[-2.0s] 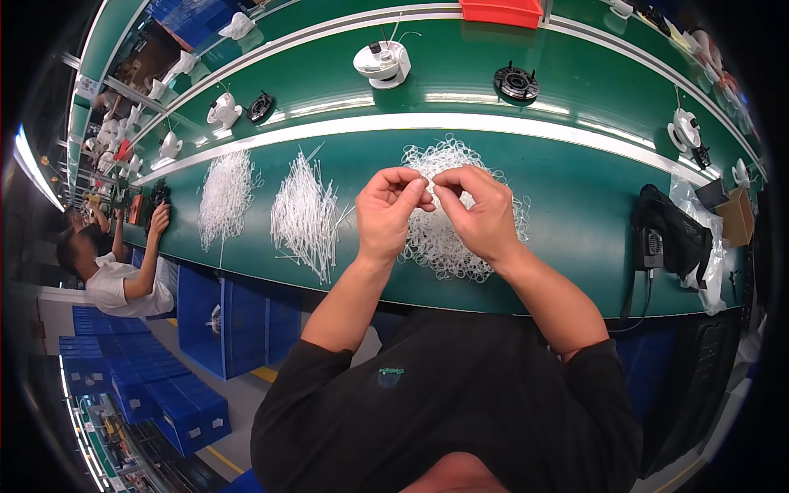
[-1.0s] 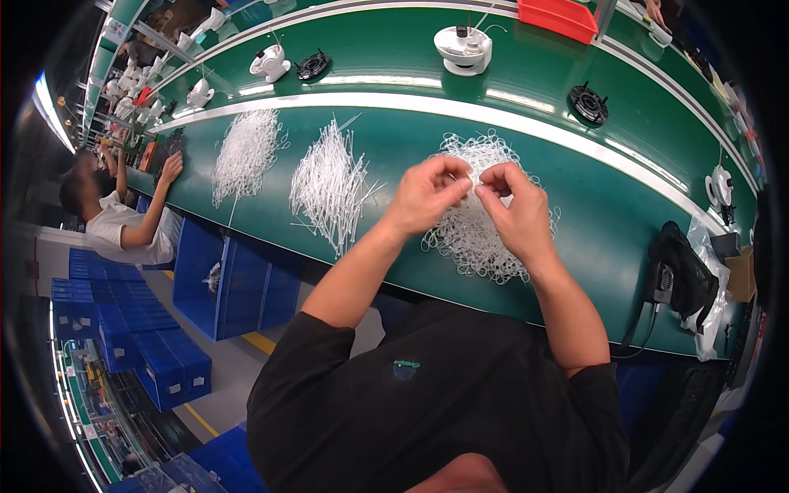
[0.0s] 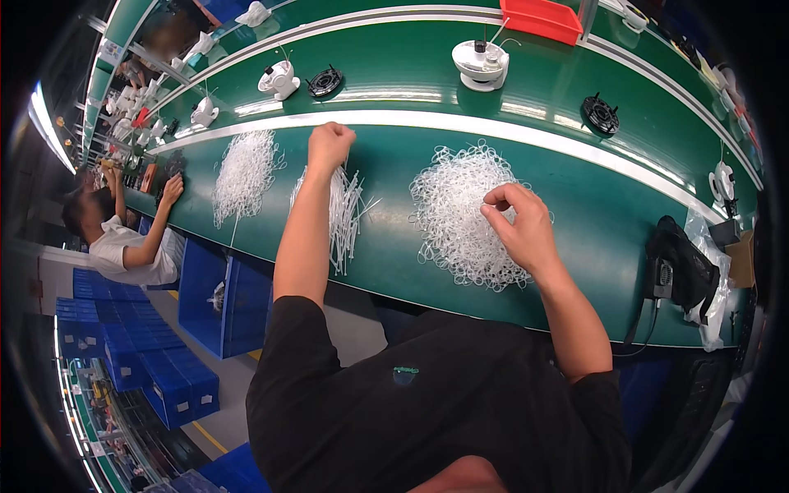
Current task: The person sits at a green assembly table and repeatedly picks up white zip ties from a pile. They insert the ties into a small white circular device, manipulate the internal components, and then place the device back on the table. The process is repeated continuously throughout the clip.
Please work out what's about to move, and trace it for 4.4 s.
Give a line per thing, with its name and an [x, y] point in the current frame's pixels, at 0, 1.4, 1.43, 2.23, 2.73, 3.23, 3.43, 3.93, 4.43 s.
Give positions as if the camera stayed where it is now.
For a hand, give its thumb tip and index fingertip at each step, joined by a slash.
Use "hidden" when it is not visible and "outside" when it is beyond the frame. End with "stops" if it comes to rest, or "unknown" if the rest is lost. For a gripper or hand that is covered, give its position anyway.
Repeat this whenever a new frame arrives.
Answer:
white zip tie: [346, 153] [486, 190] [486, 190] hidden hidden hidden hidden hidden hidden
white zip tie: hidden hidden hidden hidden [350, 135] [459, 177] [489, 180] [497, 181] [498, 184]
left hand: [351, 133]/[346, 134] [475, 181]/[475, 177] [475, 182]/[476, 177] [387, 143]/[378, 143] [344, 140]/[338, 139] [436, 143]/[441, 147] [472, 170]/[475, 165] [486, 173]/[488, 169] [491, 178]/[491, 173]
right hand: [487, 208]/[494, 203] [495, 194]/[499, 189] [495, 195]/[498, 190] [497, 200]/[501, 195] [496, 202]/[500, 197] [467, 193]/[472, 180] [500, 185]/[505, 177] [508, 188]/[507, 178] [509, 190]/[508, 182]

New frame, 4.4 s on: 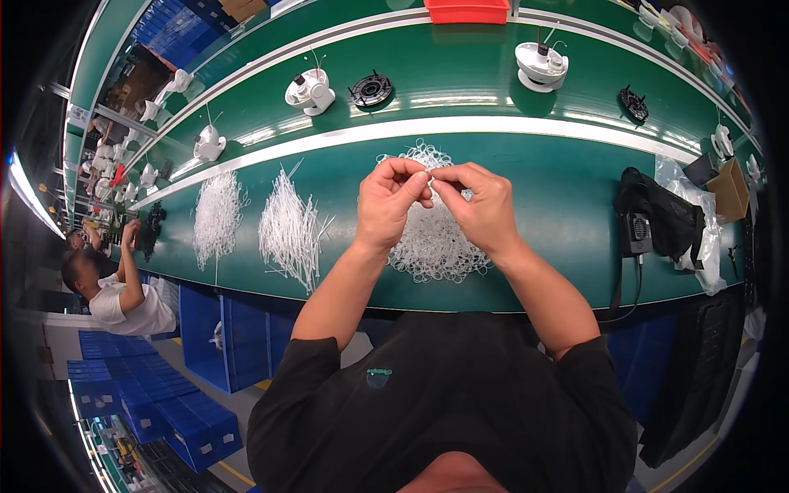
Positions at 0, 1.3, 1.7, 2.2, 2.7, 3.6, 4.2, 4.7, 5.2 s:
white round device with wires: [541, 65] [573, 64] [571, 124] [555, 186] [567, 208] [577, 208] [577, 205] [578, 200] [571, 203]
white zip tie: [429, 179] [405, 193] [451, 164] hidden hidden [540, 145] [545, 147] hidden hidden
left hand: [422, 175]/[423, 170] [402, 196]/[400, 189] [449, 163]/[455, 159] [524, 173]/[518, 158] [526, 190]/[521, 174] [534, 147]/[533, 138] [541, 158]/[536, 156] [542, 182]/[538, 178] [537, 173]/[532, 169]
right hand: [440, 182]/[438, 174] [572, 82]/[570, 76] [567, 155]/[565, 151] [577, 192]/[580, 187] [552, 155]/[547, 148] [547, 155]/[541, 162] [553, 155]/[546, 156] [573, 148]/[563, 156] [555, 182]/[553, 173]

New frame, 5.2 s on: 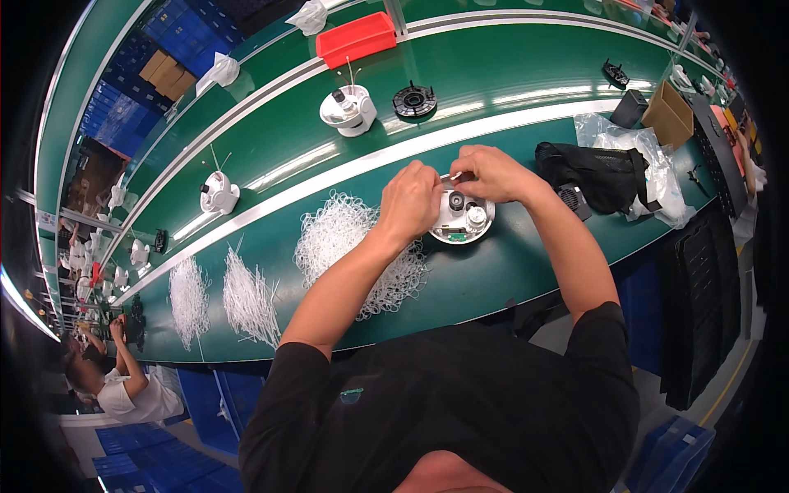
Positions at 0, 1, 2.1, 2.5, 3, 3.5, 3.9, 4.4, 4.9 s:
white round device with wires: [462, 211] [516, 75] [582, 65] stops
white round device with wires: [349, 110] [376, 99] [445, 198] [447, 196] [454, 191] [453, 185] stops
white zip tie: hidden hidden hidden hidden hidden [414, 149] [426, 152] stops
left hand: [440, 187]/[433, 186] [359, 108]/[363, 111] [403, 203]/[395, 202] [417, 224]/[411, 222] [394, 197]/[393, 192] [405, 150]/[409, 140] [419, 154]/[420, 152] [422, 154]/[421, 148] [429, 167]/[426, 166]
right hand: [463, 188]/[459, 180] [537, 74]/[542, 76] [465, 146]/[459, 146] [467, 153]/[460, 148] [452, 157]/[445, 155] [432, 157]/[428, 158] stops

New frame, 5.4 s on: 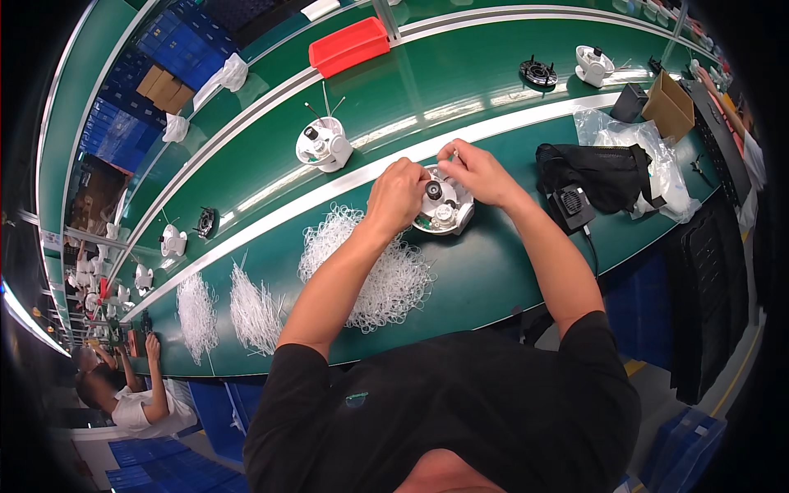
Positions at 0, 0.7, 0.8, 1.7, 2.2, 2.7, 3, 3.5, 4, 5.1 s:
white round device with wires: [441, 202] [427, 189] [433, 143] [492, 93] stops
white round device with wires: [323, 144] [323, 144] [323, 144] [440, 171] [449, 199] stops
white zip tie: hidden hidden hidden hidden hidden hidden [380, 182] [406, 143] [435, 148] hidden
left hand: [426, 184]/[423, 181] [385, 159]/[377, 158] [346, 146]/[342, 150] [416, 172]/[422, 160] [386, 189]/[380, 185] [373, 200]/[375, 188] [374, 183]/[375, 180] [394, 145]/[396, 142] [428, 150]/[426, 149] [432, 175]/[430, 173]
right hand: [443, 163]/[442, 159] [456, 163]/[457, 158] [465, 131]/[466, 129] [453, 130]/[449, 128] [461, 146]/[453, 144] [461, 147]/[454, 144] [455, 153]/[448, 147] [444, 154]/[439, 152] [442, 156]/[440, 155] [449, 174]/[451, 167]

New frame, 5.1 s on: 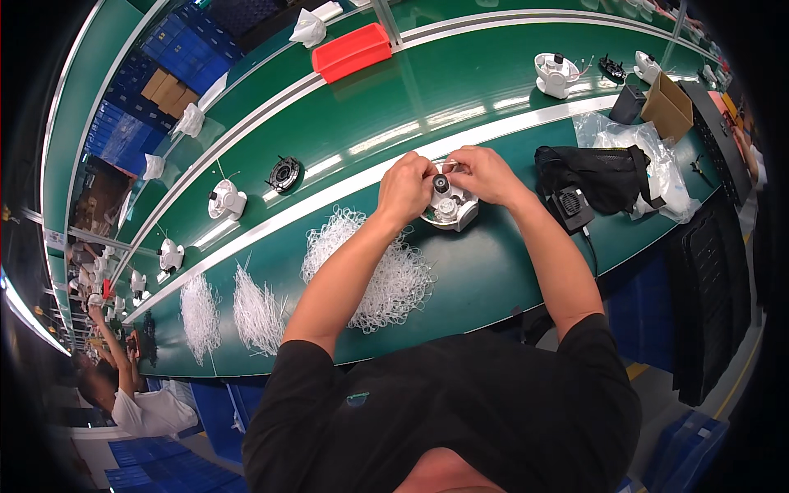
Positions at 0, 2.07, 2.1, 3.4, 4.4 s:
white round device with wires: [448, 197] [535, 76] stops
white round device with wires: [226, 200] [226, 200] [226, 200] [284, 162] [424, 207]
left hand: [433, 179]/[431, 177] [408, 224]/[408, 215] [407, 222]/[406, 214] [284, 174]/[291, 170] [388, 182]/[390, 182]
right hand: [450, 177]/[452, 171] [469, 158]/[469, 157] [469, 158]/[469, 157] [445, 161]/[444, 155] [431, 164]/[427, 163]

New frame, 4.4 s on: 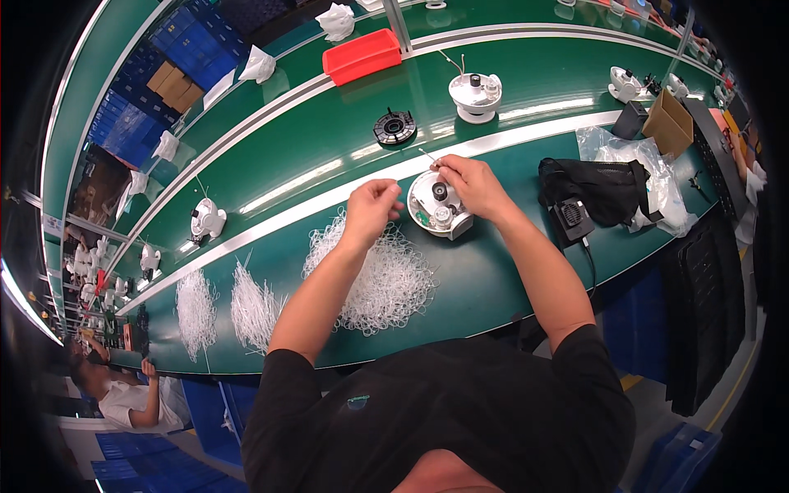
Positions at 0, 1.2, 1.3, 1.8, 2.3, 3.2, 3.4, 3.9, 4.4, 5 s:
white round device with wires: [440, 203] [443, 205] [443, 206] [444, 206] [446, 205] [445, 203] [418, 160] [385, 119] stops
white zip tie: [402, 194] [435, 170] [433, 170] [436, 169] hidden hidden hidden hidden hidden hidden
left hand: [399, 186]/[399, 187] [431, 174]/[428, 169] [430, 175]/[427, 170] [434, 179]/[431, 178] [432, 186]/[434, 181] [420, 193]/[418, 201] [390, 159]/[395, 165] [375, 148]/[373, 159] [392, 229]/[389, 220] [397, 231]/[393, 221]
right hand: [442, 170]/[437, 169] [444, 175]/[440, 176] [444, 175]/[440, 174] [443, 168]/[440, 167] [457, 170]/[457, 173] [484, 152]/[478, 157] [471, 162]/[471, 163] unknown

